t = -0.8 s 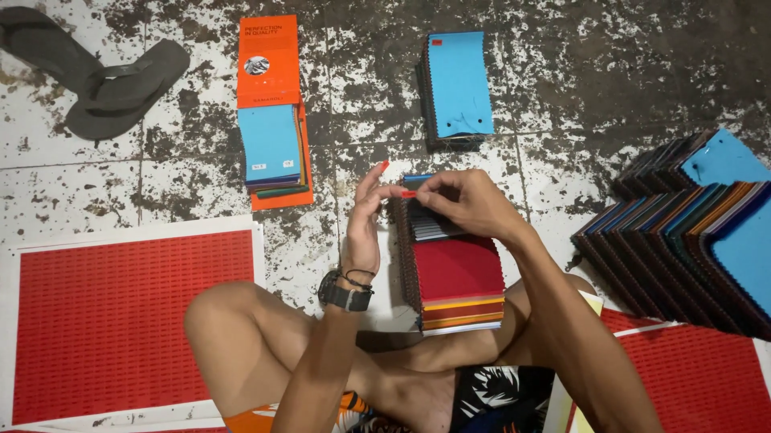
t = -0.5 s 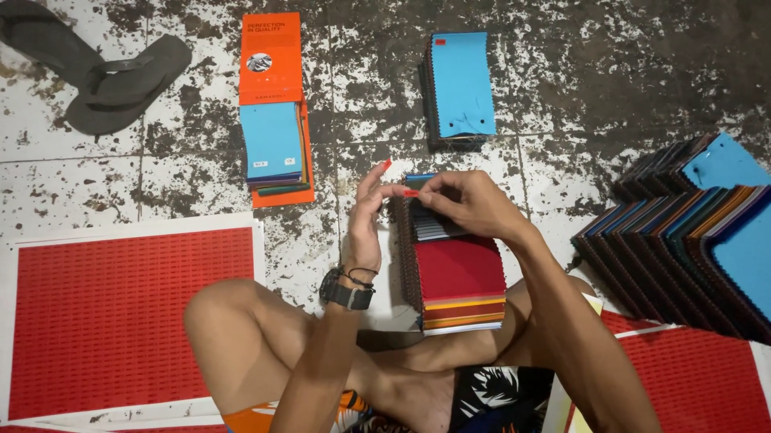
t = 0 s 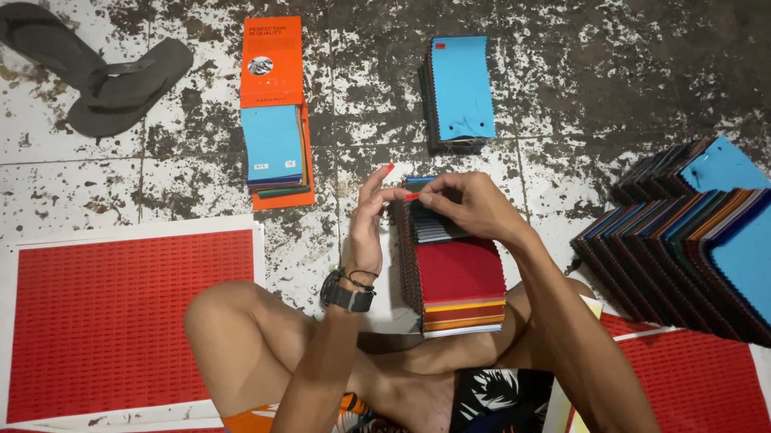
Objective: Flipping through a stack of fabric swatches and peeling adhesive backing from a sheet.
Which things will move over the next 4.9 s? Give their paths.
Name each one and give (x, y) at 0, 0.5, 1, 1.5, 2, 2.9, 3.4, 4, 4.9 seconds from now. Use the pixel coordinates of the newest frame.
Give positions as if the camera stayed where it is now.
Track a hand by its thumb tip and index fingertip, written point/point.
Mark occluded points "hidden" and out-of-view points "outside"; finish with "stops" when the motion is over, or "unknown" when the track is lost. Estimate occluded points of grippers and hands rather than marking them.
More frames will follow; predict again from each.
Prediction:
small red sticker: (389, 167) (389, 178) (390, 174) (387, 166) (374, 167) (420, 193) (416, 192) (420, 193) hidden
left hand: (379, 192)/(410, 192) (401, 200)/(391, 178) (403, 198)/(389, 173) (413, 196)/(384, 161) (396, 187)/(369, 163) (399, 194)/(387, 169) (406, 196)/(404, 177) (415, 197)/(400, 170) (381, 188)/(395, 167)
right hand: (423, 202)/(422, 201) (433, 194)/(429, 192) (425, 195)/(424, 199) (435, 197)/(434, 188) (435, 195)/(438, 196) (430, 200)/(427, 199) (427, 197)/(426, 199) (438, 195)/(436, 186) (436, 204)/(428, 201)

